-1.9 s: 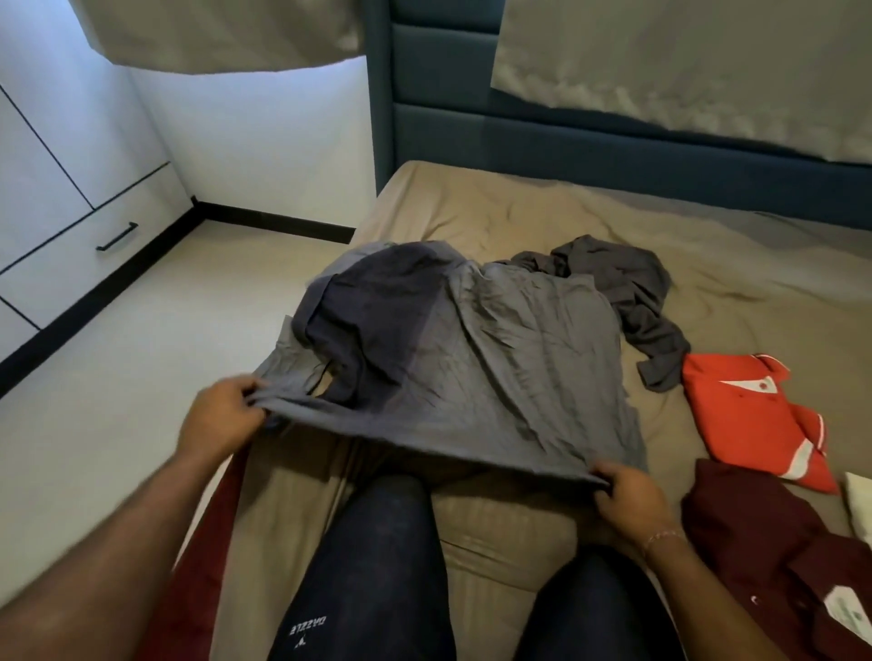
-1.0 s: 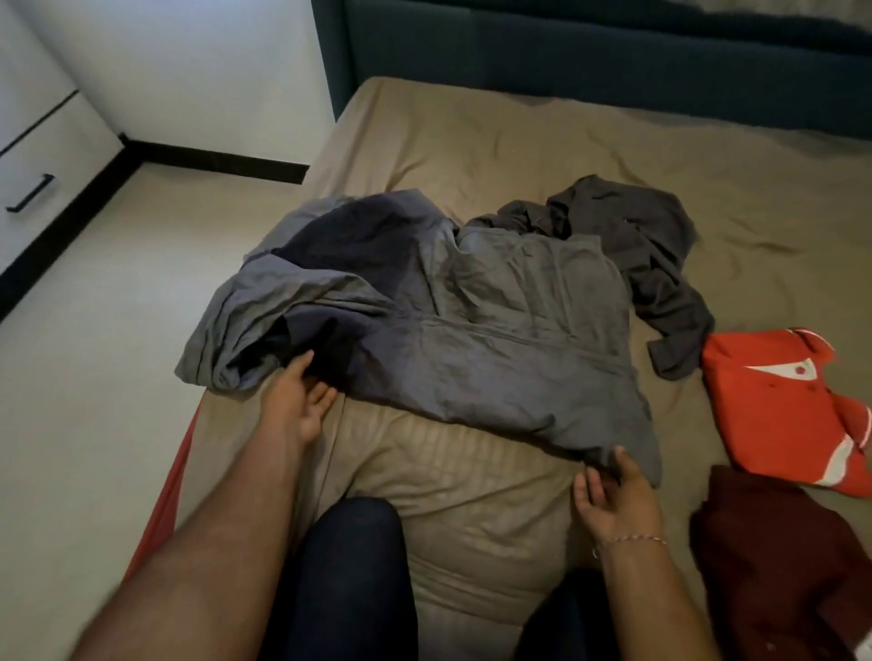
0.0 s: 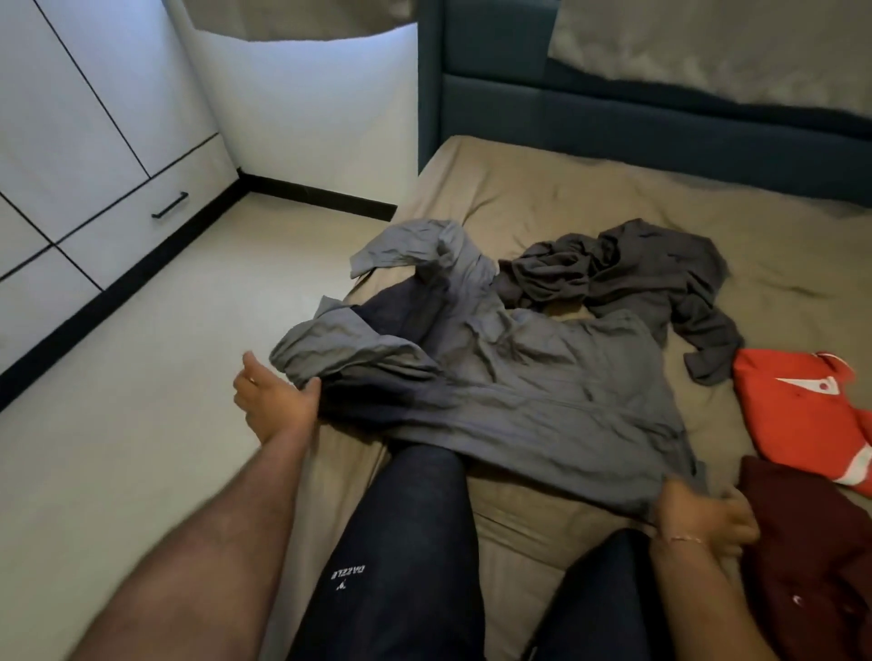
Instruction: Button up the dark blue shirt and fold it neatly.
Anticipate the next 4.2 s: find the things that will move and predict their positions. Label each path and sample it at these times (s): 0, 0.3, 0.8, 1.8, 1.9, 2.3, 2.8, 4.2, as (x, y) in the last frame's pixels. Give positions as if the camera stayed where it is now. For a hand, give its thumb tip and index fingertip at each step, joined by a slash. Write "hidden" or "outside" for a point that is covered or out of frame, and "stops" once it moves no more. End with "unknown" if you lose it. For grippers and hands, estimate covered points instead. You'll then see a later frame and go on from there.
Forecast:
left hand: (317, 383)/(255, 361) (292, 357)/(290, 359) (288, 332)/(284, 333) (400, 408)/(402, 386) (403, 408)/(405, 389) (442, 451)/(445, 428) (435, 410)/(426, 414) (367, 310)/(348, 273)
right hand: (668, 478)/(716, 500) (563, 438)/(598, 423) (468, 433)/(480, 416) (543, 481)/(544, 474) (573, 471)/(569, 458) (616, 425)/(620, 391) (569, 467)/(572, 436) (653, 408)/(651, 392)

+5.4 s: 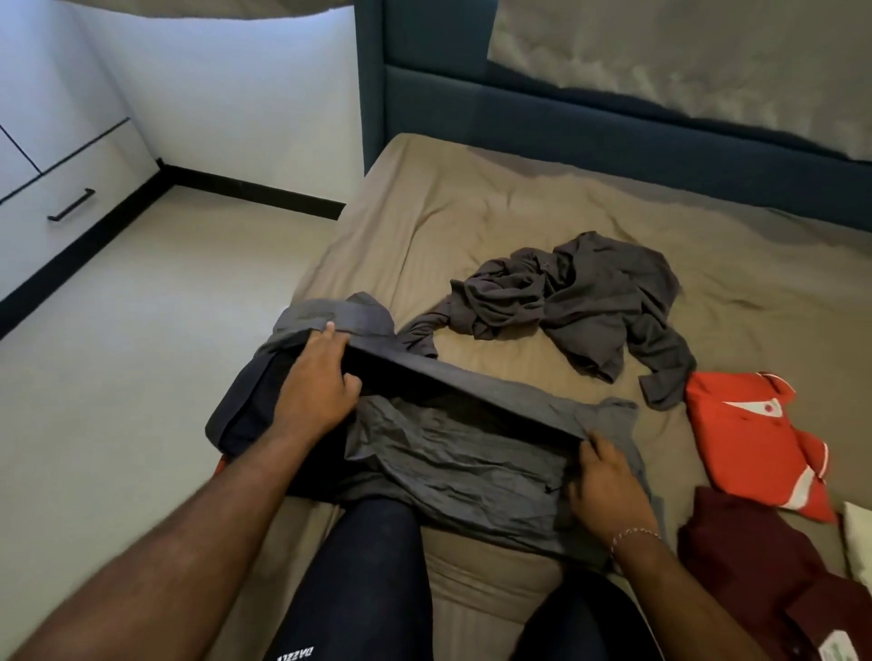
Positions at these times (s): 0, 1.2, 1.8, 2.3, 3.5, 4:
dark blue and gray button-up shirt: (436, 436) (436, 450) (426, 451) (451, 480) (436, 448) (453, 452)
left hand: (346, 379)/(344, 342) (222, 376)/(210, 356) (185, 320)/(191, 329) (256, 389)/(270, 371) (403, 423)/(418, 383) (331, 411)/(346, 377)
right hand: (578, 480)/(583, 441) (524, 541)/(522, 486) (508, 524)/(513, 468) (359, 533)/(366, 481) (626, 511)/(629, 502) (658, 451)/(660, 433)

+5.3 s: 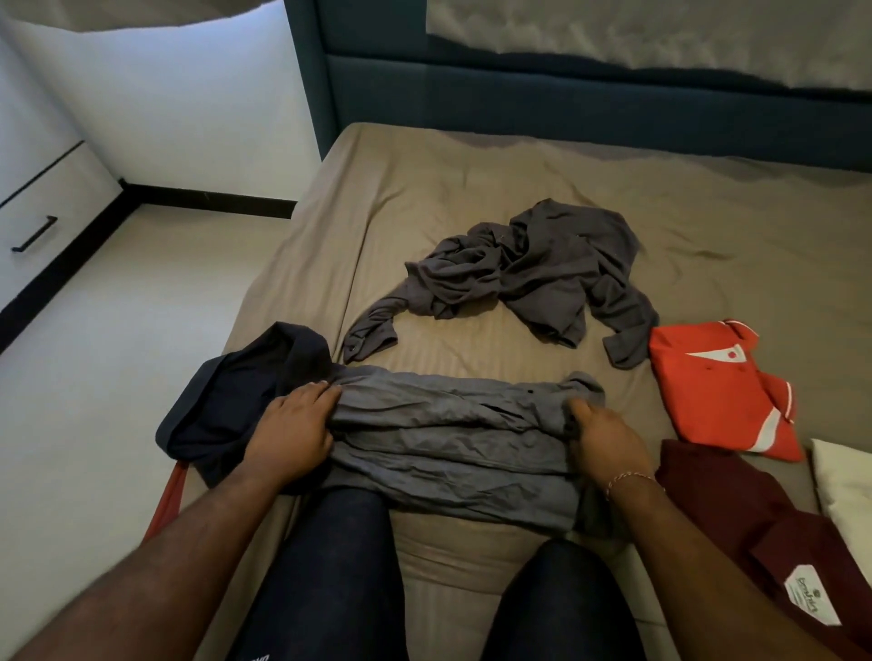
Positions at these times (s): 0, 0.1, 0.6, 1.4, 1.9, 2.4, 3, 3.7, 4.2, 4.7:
dark blue and gray button-up shirt: (395, 436) (392, 435) (391, 431) (390, 432) (379, 427) (374, 422) (347, 425) (508, 437) (451, 428) (458, 409)
left hand: (329, 427)/(337, 382) (317, 418)/(316, 383) (303, 410)/(302, 388) (313, 429)/(310, 393) (522, 453)/(514, 384) (515, 443)/(497, 396) (479, 476)/(479, 412) (457, 458)/(447, 403) (387, 413)/(383, 376) (364, 406)/(371, 408)
right hand: (579, 438)/(569, 410) (574, 430)/(572, 423) (595, 391)/(610, 389) (587, 398)/(606, 380) (575, 445)/(594, 446) (520, 428)/(522, 392) (503, 443)/(494, 443) (642, 425)/(651, 423) (541, 439)/(569, 422) (540, 406)/(550, 398)

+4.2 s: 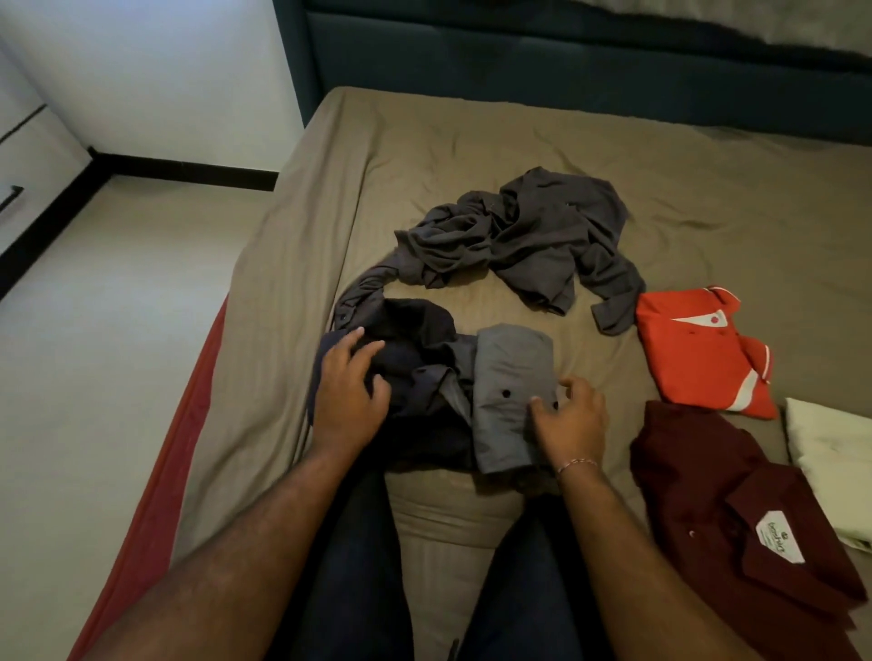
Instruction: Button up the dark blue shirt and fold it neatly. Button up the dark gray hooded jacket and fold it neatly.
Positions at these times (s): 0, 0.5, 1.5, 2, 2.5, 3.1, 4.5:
dark blue and gray button-up shirt: (443, 393) (440, 367) (359, 331) (462, 407) (750, 502) outside hidden
left hand: (380, 378)/(375, 341) (356, 372)/(363, 374) (366, 352)/(392, 351) (434, 386)/(445, 378) (604, 433)/(603, 401) outside (460, 253)/(467, 256)
right hand: (531, 401)/(558, 385) (530, 369)/(539, 362) (410, 430)/(390, 376) (502, 424)/(510, 419) (686, 509)/(704, 475) outside (499, 369)/(501, 334)

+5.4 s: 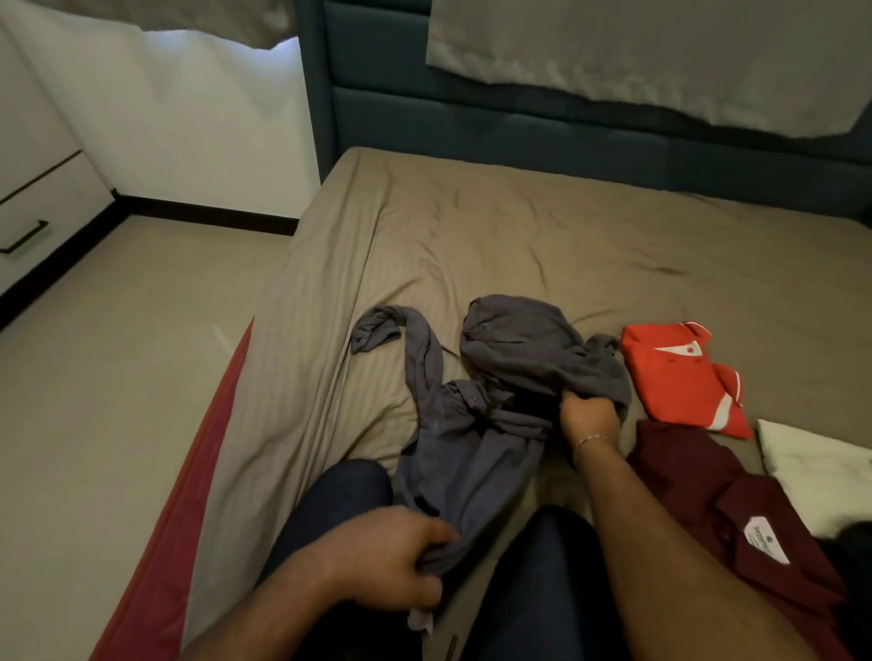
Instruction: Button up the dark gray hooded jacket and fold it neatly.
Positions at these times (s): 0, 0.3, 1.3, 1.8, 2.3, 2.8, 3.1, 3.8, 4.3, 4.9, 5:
dark gray hooded jacket: (490, 409) (495, 408) (475, 429) (425, 340) (480, 303) (475, 289) (460, 395) (447, 394) (444, 402) (537, 139) (539, 138)
left hand: (440, 578)/(444, 554) (473, 518)/(487, 478) (408, 346)/(422, 343) (505, 122)/(546, 72) (300, 228)/(319, 231) (461, 55)/(465, 0) (373, 378)/(371, 379) (374, 338)/(368, 350) (324, 315)/(329, 317) unknown
right hand: (570, 392)/(571, 405) (502, 459)/(512, 421) (468, 478)/(465, 460) (518, 101)/(520, 132) outside/(676, 23) (654, 201)/(638, 206) (587, 383)/(581, 388) (548, 393)/(540, 396) (567, 418)/(550, 416) unknown

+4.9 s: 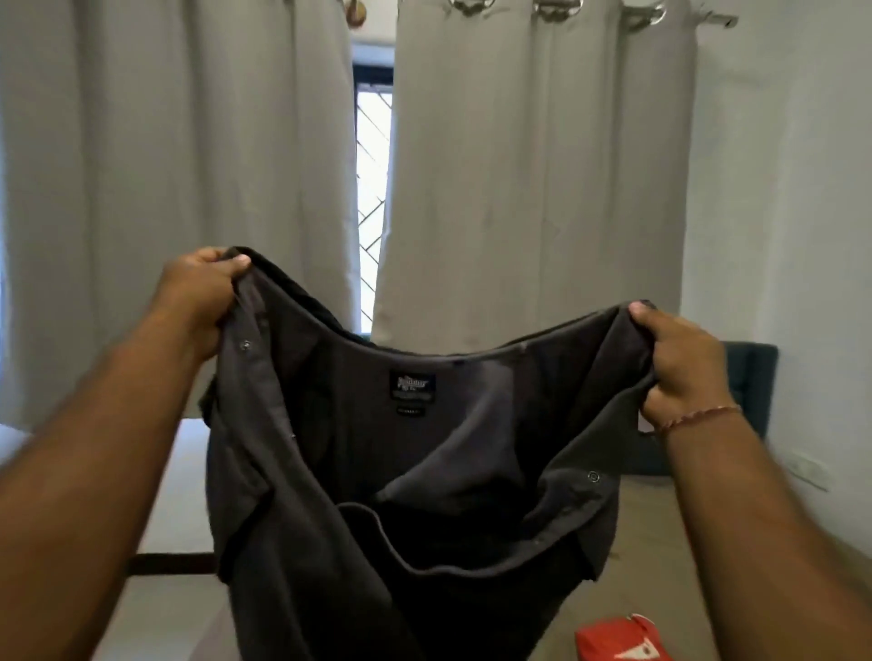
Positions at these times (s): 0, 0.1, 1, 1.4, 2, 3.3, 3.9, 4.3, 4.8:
dark gray hooded jacket: (422, 504) (423, 505) outside outside stops
left hand: (247, 261)/(252, 262) (250, 248)/(258, 244) outside outside outside outside outside outside outside
right hand: (626, 302)/(621, 313) (634, 286)/(627, 300) outside outside outside outside outside outside outside

